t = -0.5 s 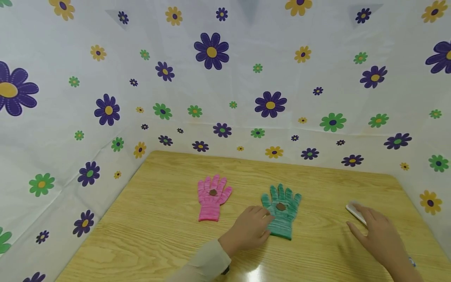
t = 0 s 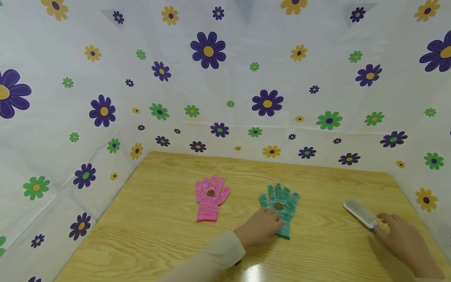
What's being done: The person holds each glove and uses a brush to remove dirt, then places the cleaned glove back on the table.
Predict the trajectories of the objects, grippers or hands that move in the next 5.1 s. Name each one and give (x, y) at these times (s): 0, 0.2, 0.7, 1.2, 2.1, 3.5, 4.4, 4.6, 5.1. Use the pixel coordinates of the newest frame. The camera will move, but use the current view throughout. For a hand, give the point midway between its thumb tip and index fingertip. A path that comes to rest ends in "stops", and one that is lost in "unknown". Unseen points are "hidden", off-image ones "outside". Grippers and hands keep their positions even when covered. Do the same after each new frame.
green knit glove: (280, 210) (279, 209) (279, 211) (279, 213) (279, 216) (280, 221) (277, 225) (277, 225) (274, 228)
white brush with blue handle: (373, 226) (373, 227) (373, 227) (373, 222) (371, 222) (362, 221) (325, 224) (323, 225) (326, 222)
brown dirt clump: (279, 206) (279, 206) (279, 207) (279, 210) (279, 215) (279, 215) (278, 221) (278, 222) (274, 225)
right hand: (358, 218) (360, 225) (361, 231) (361, 228) (358, 219) (348, 226) (313, 229) (311, 231) (313, 226)

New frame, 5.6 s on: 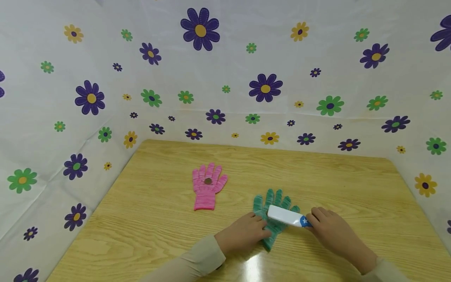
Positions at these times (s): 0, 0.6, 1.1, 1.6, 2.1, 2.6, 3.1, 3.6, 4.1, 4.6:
white brush with blue handle: (303, 222) (306, 214) (299, 220) (297, 221) (302, 216) (306, 209) (299, 215) (301, 215) (308, 207) (299, 222)
right hand: (294, 218) (295, 215) (290, 218) (289, 219) (293, 214) (296, 209) (291, 213) (293, 212) (297, 207) (290, 219)

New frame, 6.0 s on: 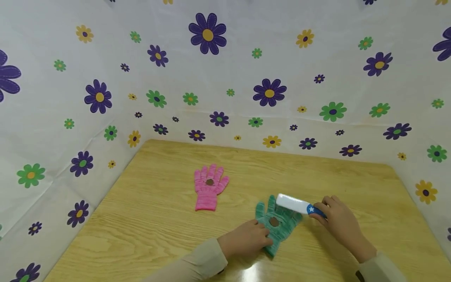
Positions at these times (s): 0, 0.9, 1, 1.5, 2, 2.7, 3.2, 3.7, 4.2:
white brush with blue handle: (310, 208) (300, 226) (300, 224) (303, 220) (318, 198) (303, 213) (300, 219) (301, 220) (298, 223)
right hand: (298, 211) (290, 222) (291, 221) (294, 216) (304, 201) (292, 212) (290, 216) (293, 215) (290, 220)

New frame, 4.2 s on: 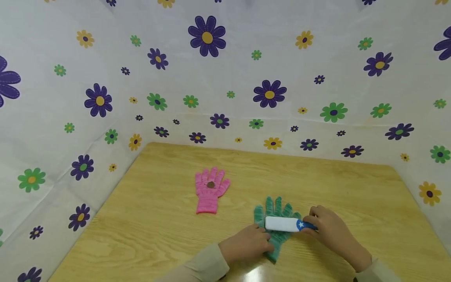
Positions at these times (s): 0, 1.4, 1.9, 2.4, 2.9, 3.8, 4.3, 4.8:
white brush with blue handle: (300, 225) (303, 215) (307, 219) (301, 227) (311, 209) (303, 217) (305, 223) (322, 216)
brown dirt clump: (272, 223) (272, 223) (275, 220) (278, 216) (282, 211) (295, 194) stops
right hand: (292, 222) (293, 216) (297, 217) (292, 224) (299, 212) (295, 216) (296, 223) (311, 217)

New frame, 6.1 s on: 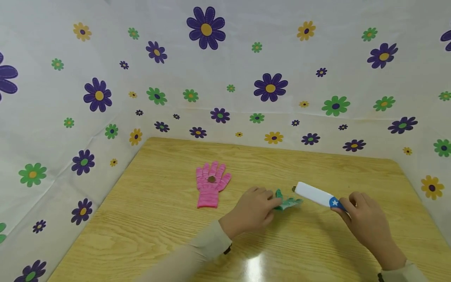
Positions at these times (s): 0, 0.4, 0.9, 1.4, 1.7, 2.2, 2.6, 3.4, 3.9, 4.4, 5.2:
green knit glove: (283, 203) (259, 202) (258, 211) (262, 211) (263, 211) (268, 217) (268, 217) (269, 218) stops
white brush with blue handle: (333, 202) (345, 196) (337, 198) (332, 200) (323, 200) (315, 202) (314, 204) (313, 205) (309, 207) (305, 211) (299, 214)
left hand: (265, 201) (237, 188) (236, 213) (241, 214) (249, 226) (253, 235) (255, 232) (255, 235) (257, 233) (258, 234) (254, 236)
right hand: (325, 204) (334, 198) (327, 199) (321, 201) (313, 202) (307, 203) (306, 204) (305, 206) (301, 207) (296, 212) (289, 213)

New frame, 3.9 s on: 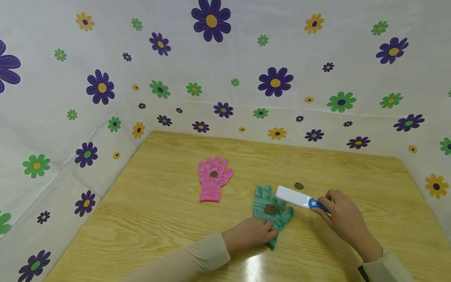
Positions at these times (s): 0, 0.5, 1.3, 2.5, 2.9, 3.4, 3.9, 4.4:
white brush with blue handle: (312, 204) (308, 207) (301, 211) (296, 216) (309, 202) (297, 219) (303, 208) (313, 199)
left hand: (259, 229) (260, 230) (256, 232) (255, 237) stops
right hand: (304, 204) (298, 208) (292, 209) (289, 213) (299, 201) (289, 215) (294, 207) (303, 200)

